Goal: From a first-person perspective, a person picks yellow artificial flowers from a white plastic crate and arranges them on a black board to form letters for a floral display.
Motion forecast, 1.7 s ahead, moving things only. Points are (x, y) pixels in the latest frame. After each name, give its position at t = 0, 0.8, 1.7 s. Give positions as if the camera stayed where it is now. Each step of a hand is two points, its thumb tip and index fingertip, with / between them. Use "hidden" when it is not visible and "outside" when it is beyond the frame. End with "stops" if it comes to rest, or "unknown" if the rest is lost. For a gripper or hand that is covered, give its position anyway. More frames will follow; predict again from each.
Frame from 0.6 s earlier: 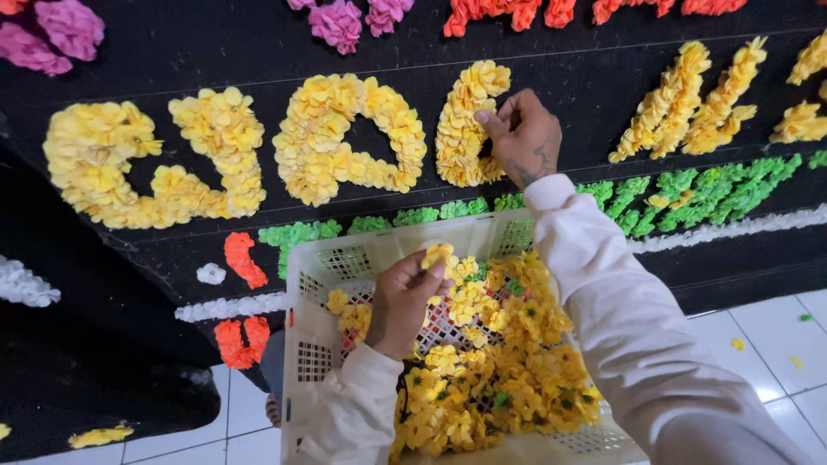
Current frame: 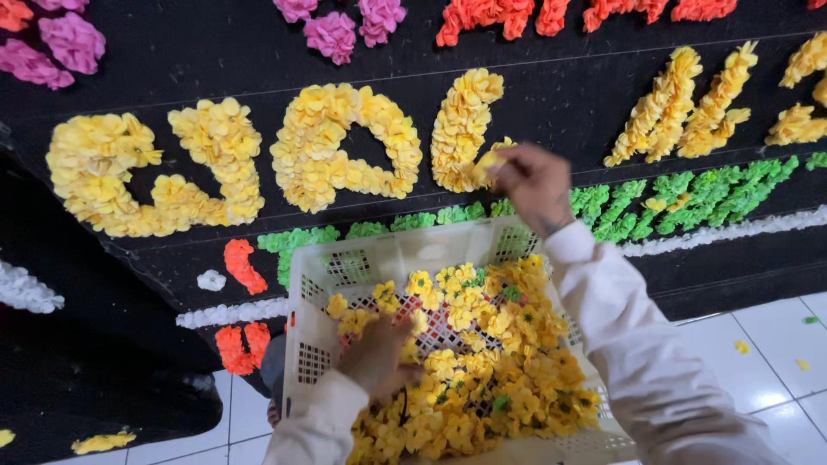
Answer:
left hand: (429, 371)/(419, 319) (354, 413)/(345, 406) (426, 303)/(410, 300)
right hand: (486, 169)/(486, 157) (462, 291)/(455, 286) (453, 303)/(444, 287)

